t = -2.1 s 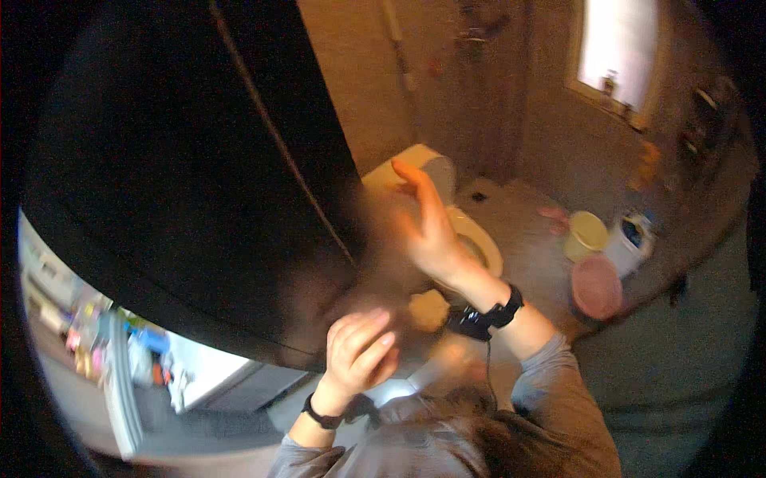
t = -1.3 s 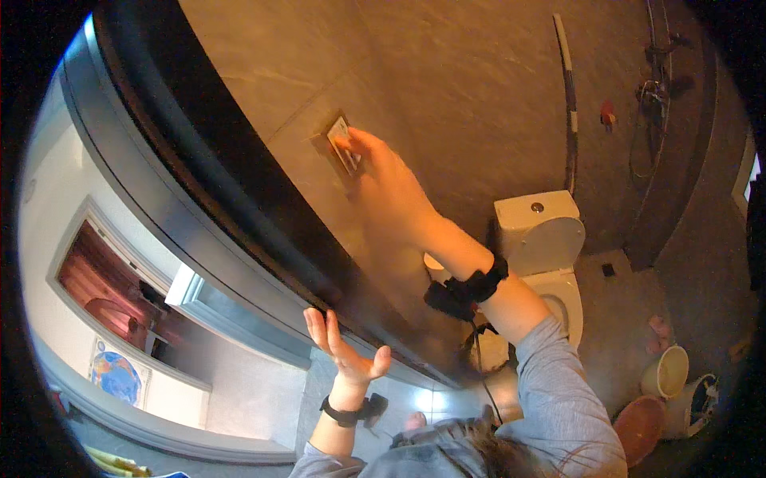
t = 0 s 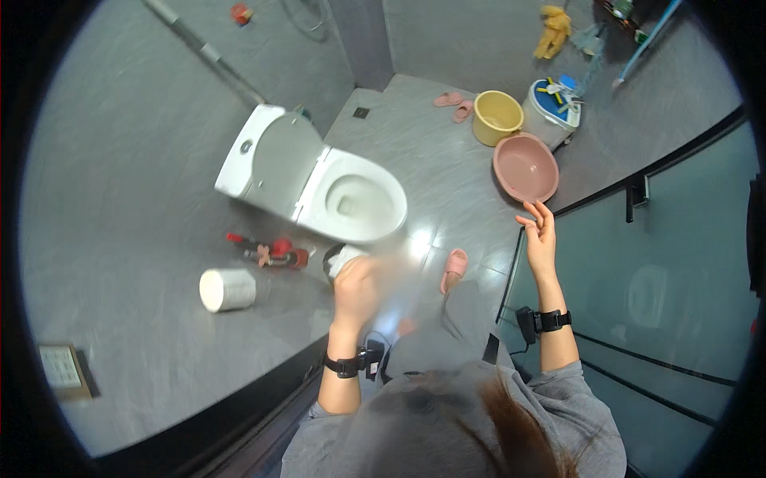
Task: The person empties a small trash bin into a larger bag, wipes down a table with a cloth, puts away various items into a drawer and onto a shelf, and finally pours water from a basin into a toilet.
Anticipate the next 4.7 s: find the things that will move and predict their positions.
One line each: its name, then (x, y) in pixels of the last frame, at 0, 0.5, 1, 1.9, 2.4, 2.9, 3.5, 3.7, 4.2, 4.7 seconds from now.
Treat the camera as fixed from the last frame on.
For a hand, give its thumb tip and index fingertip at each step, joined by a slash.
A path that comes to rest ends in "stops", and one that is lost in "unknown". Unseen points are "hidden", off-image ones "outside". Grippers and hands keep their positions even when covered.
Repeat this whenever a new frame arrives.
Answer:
small bright pink sponge: hidden (512, 193) (512, 193) (512, 193) (512, 193) (512, 193) (512, 193) (512, 193) (502, 167) (491, 142)
left hand: (367, 272)/(384, 266) (443, 149)/(456, 145) (469, 74)/(478, 74) (521, 43)/(529, 47) (527, 39)/(534, 44) (521, 54)/(528, 59) (506, 135)/(505, 137) (511, 170)/(513, 172) (500, 199)/(503, 202) (493, 148)/(488, 148)
right hand: (529, 225)/(534, 202) (570, 169)/(574, 155) (583, 140)/(587, 135) (588, 136)/(591, 134) (589, 143)/(593, 143) (567, 154)/(571, 156) (525, 199)/(528, 208) (522, 204)/(525, 213) (531, 208)/(536, 218) (521, 201)/(529, 209)

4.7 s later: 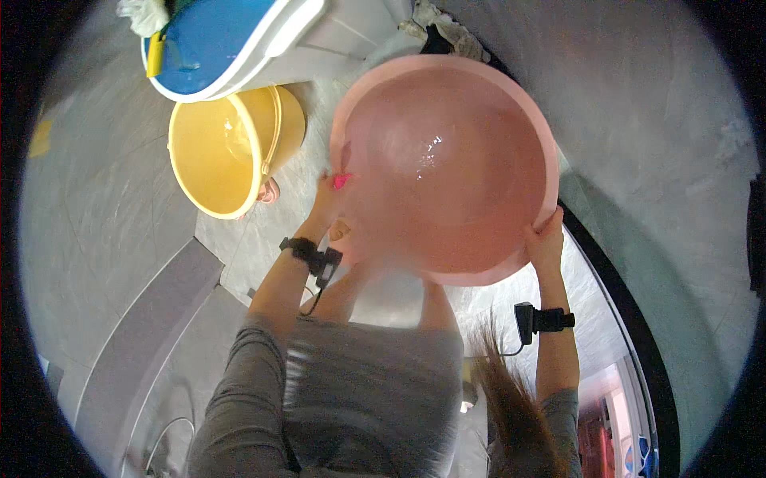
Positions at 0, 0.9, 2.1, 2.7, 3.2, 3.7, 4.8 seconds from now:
pink plastic basin: (444, 170) (332, 221) (172, 243) (144, 219) (144, 210) (163, 236) hidden
small bright pink sponge: (341, 180) (271, 258) (159, 289) (118, 275) (123, 259) (168, 304) hidden
left hand: (358, 179)/(353, 178) (287, 250)/(291, 246) (160, 287)/(164, 278) (109, 271)/(126, 236) (117, 257)/(132, 229) (173, 294)/(180, 274) unknown
right hand: (524, 220)/(548, 204) (460, 222)/(483, 191) (135, 202)/(145, 168) (107, 175)/(115, 156) (104, 206)/(111, 174) (212, 266)/(204, 251) unknown

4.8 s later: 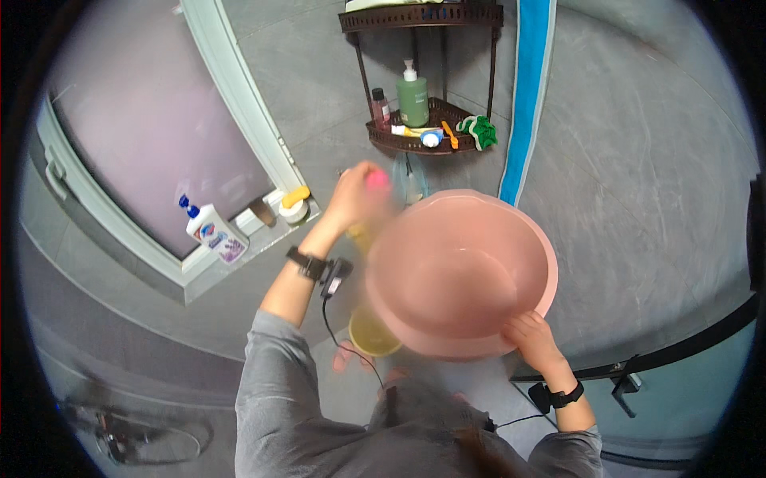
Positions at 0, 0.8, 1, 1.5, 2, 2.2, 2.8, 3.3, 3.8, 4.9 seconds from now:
pink plastic basin: (462, 275) (437, 251) (453, 287) outside hidden hidden hidden hidden hidden hidden
small bright pink sponge: (377, 180) (383, 126) (370, 128) stops
left hand: (387, 193)/(381, 175) (403, 157)/(397, 145) (408, 251)/(407, 244) (430, 407)/(443, 405) outside outside outside outside outside (374, 336)/(380, 336)
right hand: (513, 338)/(505, 330) (466, 370)/(465, 362) (458, 400)/(459, 391) outside outside outside unknown

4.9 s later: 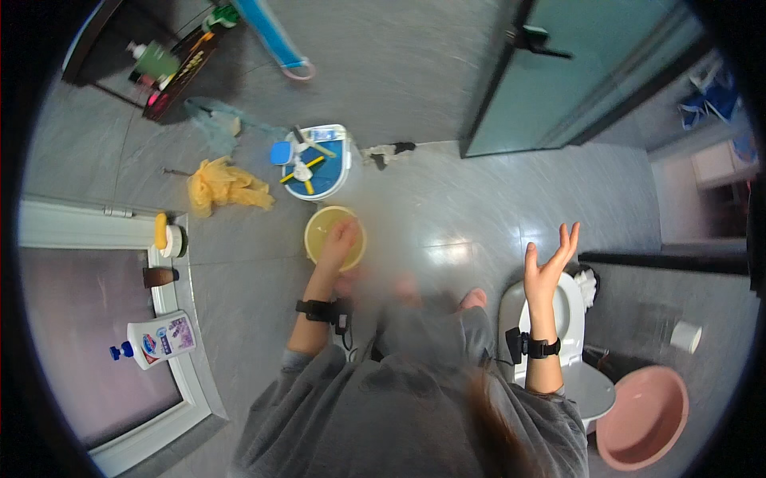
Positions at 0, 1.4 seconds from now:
left hand: (353, 225)/(356, 222) (320, 196)/(311, 196)
right hand: (534, 247)/(566, 225) (344, 166)/(342, 160)

